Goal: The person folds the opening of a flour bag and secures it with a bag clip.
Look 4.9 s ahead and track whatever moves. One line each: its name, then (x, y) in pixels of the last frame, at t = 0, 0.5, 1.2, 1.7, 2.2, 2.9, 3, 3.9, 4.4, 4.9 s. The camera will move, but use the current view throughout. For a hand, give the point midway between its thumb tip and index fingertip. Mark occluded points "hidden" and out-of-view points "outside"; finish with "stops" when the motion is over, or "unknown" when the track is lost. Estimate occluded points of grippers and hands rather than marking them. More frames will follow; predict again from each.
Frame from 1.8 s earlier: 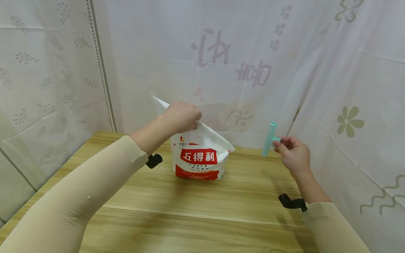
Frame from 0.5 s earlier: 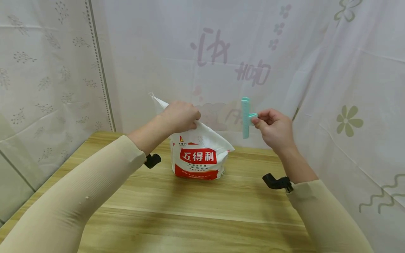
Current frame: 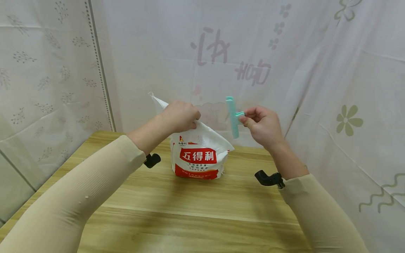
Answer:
teal bag clip: (234, 117) (224, 120) (218, 125) (215, 130) stops
left hand: (201, 125) (201, 124) (202, 124) (198, 122) (197, 122) (197, 124) (197, 124) (199, 124) (199, 123) (193, 114)
right hand: (249, 118) (240, 121) (232, 124) (229, 128) (226, 130) (224, 131) (224, 131) (223, 131) (224, 132) (237, 141)

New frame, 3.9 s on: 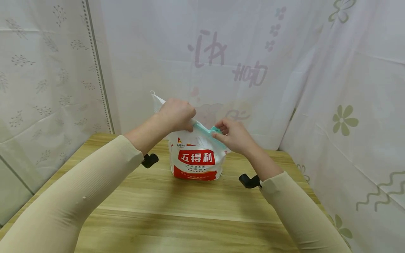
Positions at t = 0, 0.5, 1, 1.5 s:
left hand: (196, 125) (197, 125) (190, 115) (189, 111)
right hand: (221, 132) (221, 133) (235, 141) (234, 148)

